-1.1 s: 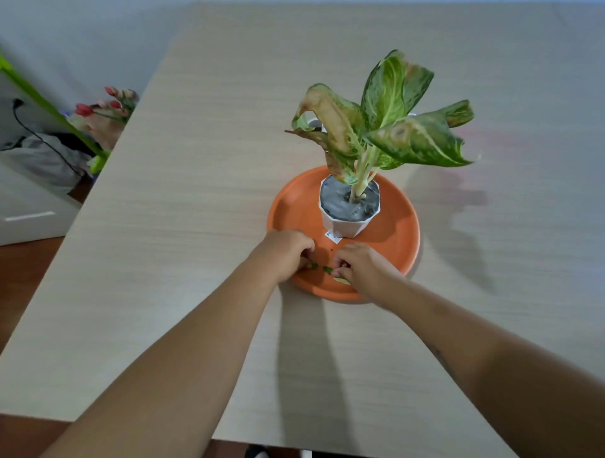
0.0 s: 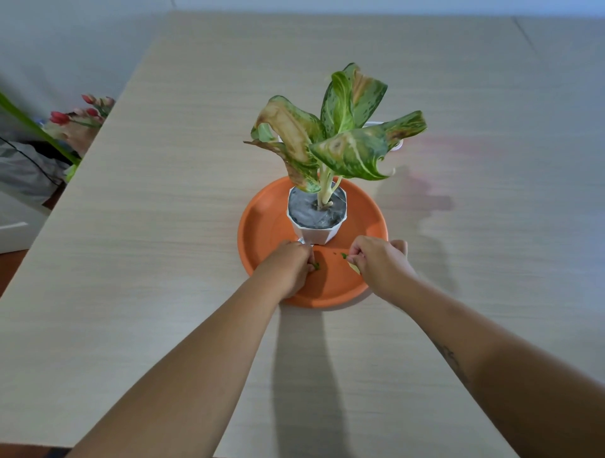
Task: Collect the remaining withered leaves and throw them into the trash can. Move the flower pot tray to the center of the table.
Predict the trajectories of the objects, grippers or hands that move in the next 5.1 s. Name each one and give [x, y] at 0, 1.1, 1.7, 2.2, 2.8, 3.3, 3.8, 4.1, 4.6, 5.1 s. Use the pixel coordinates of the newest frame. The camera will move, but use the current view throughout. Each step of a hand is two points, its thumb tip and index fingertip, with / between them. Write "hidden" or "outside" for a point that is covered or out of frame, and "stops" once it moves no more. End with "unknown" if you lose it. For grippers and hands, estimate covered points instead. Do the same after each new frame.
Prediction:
small green leaf scrap: [316, 265] [35, 392] outside outside hidden hidden hidden hidden hidden hidden
yellow-green withered leaf: [351, 263] [68, 393] outside outside hidden hidden hidden hidden hidden hidden
orange tray with potted plant: [313, 242] [313, 242] [313, 242] [313, 242] [313, 242] [313, 242] [313, 242] [312, 245] [339, 215] [352, 197]
left hand: [307, 262]/[311, 263] [33, 396]/[31, 406] outside outside outside outside [217, 326]/[189, 267] [277, 298]/[232, 220] [317, 260]/[267, 193] [335, 238]/[284, 178]
right hand: [356, 249]/[356, 257] [69, 383]/[66, 395] outside outside outside outside [324, 285]/[324, 291] [387, 266]/[404, 243] [411, 239]/[422, 219] [408, 244]/[419, 229]

